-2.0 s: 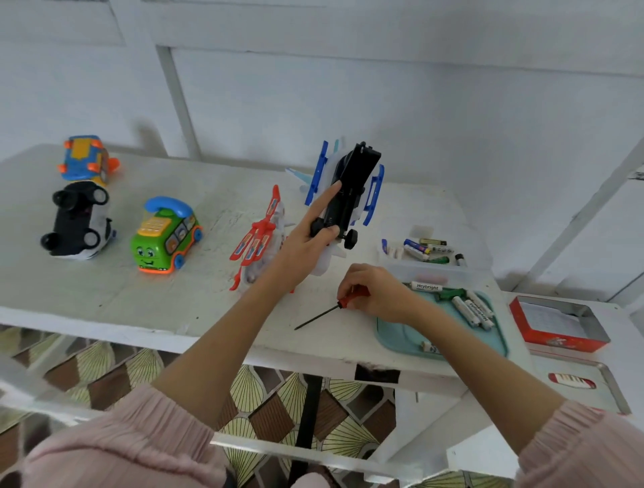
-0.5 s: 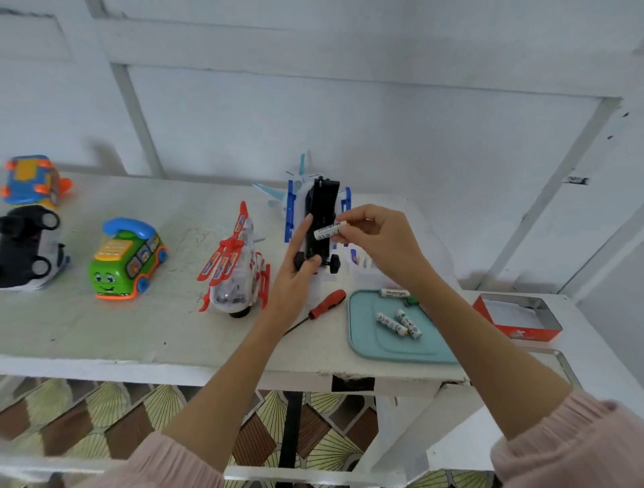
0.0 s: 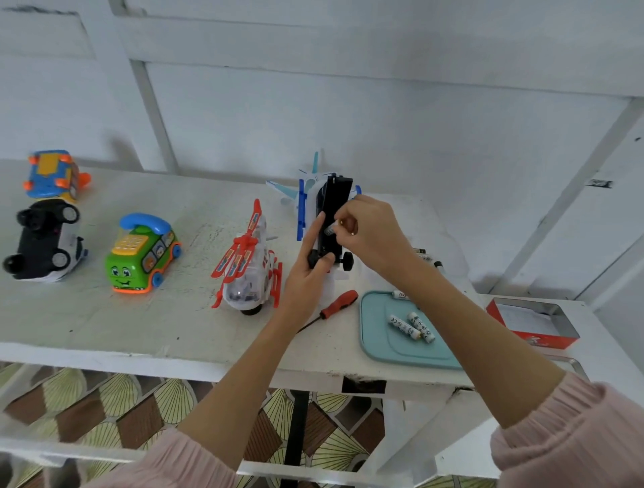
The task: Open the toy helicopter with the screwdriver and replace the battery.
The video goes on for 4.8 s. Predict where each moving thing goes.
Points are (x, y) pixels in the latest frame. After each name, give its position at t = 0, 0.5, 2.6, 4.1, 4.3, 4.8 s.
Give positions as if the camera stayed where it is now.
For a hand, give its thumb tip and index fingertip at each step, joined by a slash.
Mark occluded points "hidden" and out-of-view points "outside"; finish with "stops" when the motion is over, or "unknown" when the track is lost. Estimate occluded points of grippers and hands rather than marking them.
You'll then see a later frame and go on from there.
blue and white toy helicopter: (330, 219) (338, 220) (342, 222) stops
white AA battery: (331, 228) hidden hidden (340, 239) (339, 238) hidden
white AA battery: (404, 327) (404, 327) (404, 327) (369, 239) (356, 237) (346, 241)
left hand: (328, 256)/(325, 214) (333, 256)/(330, 215) (340, 256)/(337, 212) (338, 258)/(337, 216) stops
right hand: (340, 223)/(338, 221) (338, 238)/(339, 244) (341, 241)/(353, 250) (375, 239)/(366, 228) (362, 242)/(353, 234) (350, 249)/(340, 239)

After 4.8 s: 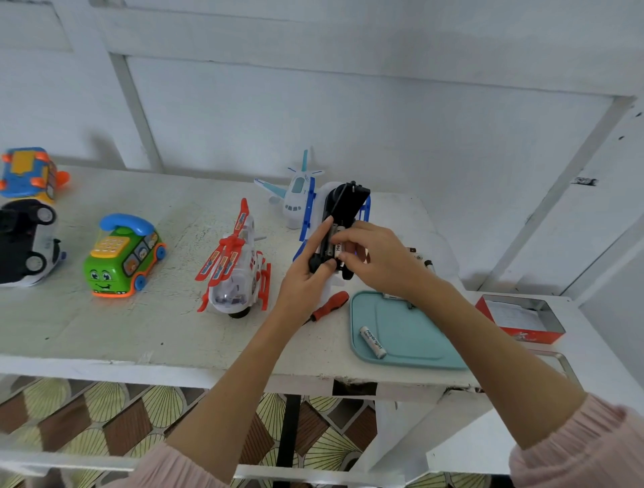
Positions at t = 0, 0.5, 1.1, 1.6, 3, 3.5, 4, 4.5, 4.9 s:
blue and white toy helicopter: (335, 225) (335, 226) (334, 225) (333, 224) (330, 224) (332, 224) (333, 226) (326, 227) (321, 224)
white AA battery: (372, 342) (372, 342) (372, 342) (379, 333) (327, 235) (333, 236) (335, 240) hidden hidden
left hand: (330, 261)/(330, 218) (328, 261)/(330, 218) (326, 258)/(328, 217) (325, 258)/(326, 217) (322, 258)/(321, 217) (324, 257)/(326, 217) (327, 261)/(329, 221) (338, 265)/(316, 218) (330, 253)/(310, 217)
right hand: (340, 249)/(329, 239) (338, 250)/(329, 238) (376, 309)/(362, 292) (376, 352)/(367, 323) (325, 238)/(327, 217) (335, 241)/(333, 235) (359, 191)/(349, 186) (344, 238)/(342, 225) (335, 251)/(331, 239)

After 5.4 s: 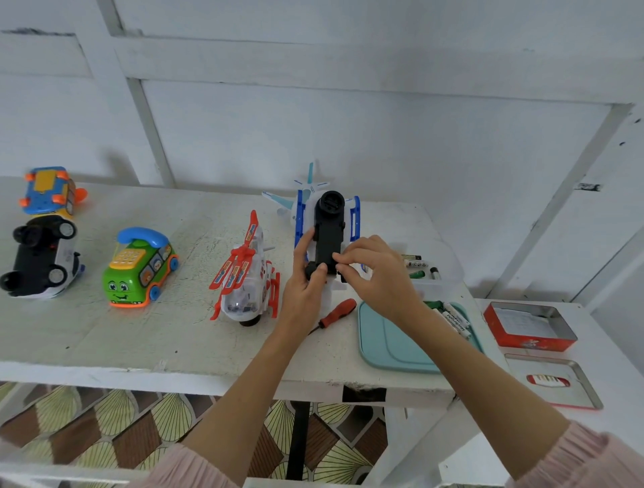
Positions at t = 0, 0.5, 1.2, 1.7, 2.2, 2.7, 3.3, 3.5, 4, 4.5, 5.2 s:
blue and white toy helicopter: (328, 233) (321, 228) (304, 224) (314, 225) (315, 225) (314, 224) (306, 224) (311, 224) (318, 225) stops
red-handled screwdriver: (330, 319) (330, 319) (327, 325) (356, 246) (364, 246) (352, 236) (338, 230) (333, 226) (337, 223) (336, 227) (348, 235)
left hand: (324, 263)/(315, 227) (331, 257)/(309, 221) (322, 249)/(293, 215) (328, 252)/(300, 215) (330, 252)/(302, 216) (330, 252)/(302, 216) (322, 249)/(296, 215) (326, 253)/(301, 216) stops
right hand: (339, 262)/(333, 256) (361, 260)/(347, 240) (338, 331)/(330, 320) (365, 251)/(363, 245) (374, 248)/(371, 246) (376, 239)/(359, 227) (332, 203)/(352, 205) (337, 219)/(336, 214) (348, 207)/(342, 212) (343, 219)/(338, 217) (340, 208)/(370, 216)

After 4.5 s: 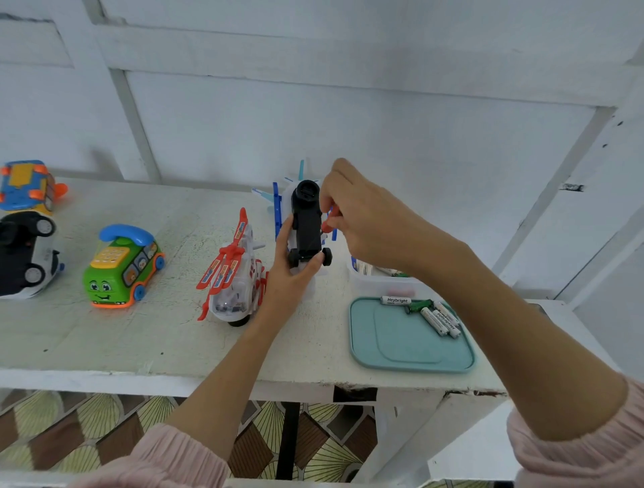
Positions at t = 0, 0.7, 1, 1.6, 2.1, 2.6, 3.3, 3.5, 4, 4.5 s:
blue and white toy helicopter: (307, 224) (306, 226) (306, 226) (309, 226) (309, 227) (309, 227) (299, 225) (296, 225) (296, 217) (293, 149)
red-handled screwdriver: (328, 225) (340, 234) (342, 231) (343, 240) (344, 240) (362, 248) (320, 334) (317, 333) (319, 332) (314, 327)
left hand: (320, 253)/(295, 214) (322, 254)/(293, 216) (322, 255)/(295, 215) (323, 257)/(296, 217) (325, 258)/(297, 216) (322, 259)/(296, 217) (316, 255)/(286, 217) (313, 255)/(282, 217) (314, 246)/(283, 208) (308, 187)/(276, 129)
right hand: (334, 217)/(330, 215) (331, 206)/(362, 215) (338, 222)/(356, 217) (343, 237)/(353, 220) (334, 238)/(344, 222) (361, 239)/(378, 243) (327, 328)/(320, 322) (324, 329)/(317, 322) (332, 315)/(323, 303) (295, 143)/(316, 114)

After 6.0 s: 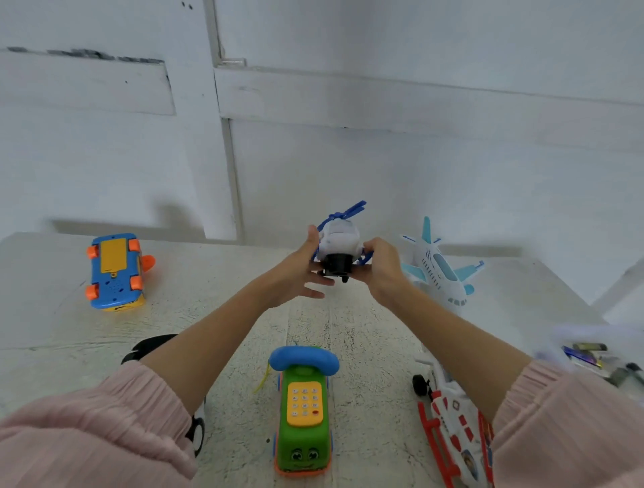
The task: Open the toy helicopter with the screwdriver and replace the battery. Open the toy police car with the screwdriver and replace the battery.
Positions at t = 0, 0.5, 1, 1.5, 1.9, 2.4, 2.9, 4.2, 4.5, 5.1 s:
blue and white toy helicopter: (339, 244) (340, 254) (336, 266) (335, 268) (330, 274) (330, 274) (330, 274) (339, 278) (335, 270) (335, 270)
green toy telephone bus: (303, 413) (303, 413) (303, 413) (303, 413) (305, 406) (263, 412) stops
black and white toy police car: (171, 387) (171, 387) (171, 387) (171, 387) (171, 387) (171, 387) (171, 387) (171, 387) (171, 387) (160, 408)
left hand: (313, 228)/(334, 248) (330, 260)/(324, 246) (331, 290)/(322, 258) (327, 290)/(325, 279) (299, 354)/(310, 330) (263, 370)/(275, 350) (301, 321)/(301, 303) (313, 305)/(331, 271) (271, 280)/(282, 255) (158, 348)/(170, 327)
right hand: (361, 254)/(365, 252) (362, 277)/(355, 253) (330, 293)/(346, 263) (349, 300)/(367, 276) (309, 394)/(306, 351) (266, 401)/(266, 363) (317, 339)/(318, 314) (346, 312)/(352, 289) (312, 297)/(317, 296) (158, 386)/(173, 353)

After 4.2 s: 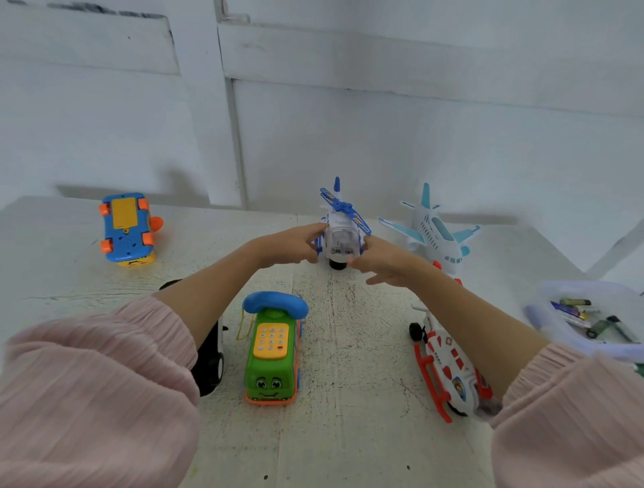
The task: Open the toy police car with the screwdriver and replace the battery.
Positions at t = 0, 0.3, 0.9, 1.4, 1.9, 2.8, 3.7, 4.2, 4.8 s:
red-handled screwdriver: hidden hidden hidden hidden hidden (601, 415) outside outside outside
black and white toy police car: (204, 347) (204, 347) (172, 345) (177, 257) (315, 141) (603, 193) outside outside outside
left hand: (316, 259)/(333, 229) (277, 234)/(287, 212) (174, 290)/(184, 274) (175, 219)/(173, 180) (317, 173)/(294, 87) (551, 217)/(539, 133) (566, 255)/(580, 172) (563, 246)/(627, 178) (567, 246)/outside
right hand: (348, 265)/(353, 247) (317, 246)/(321, 248) (176, 322)/(187, 297) (195, 229)/(204, 217) (324, 107)/(319, 113) (583, 184)/(557, 197) (612, 349)/(615, 344) outside outside

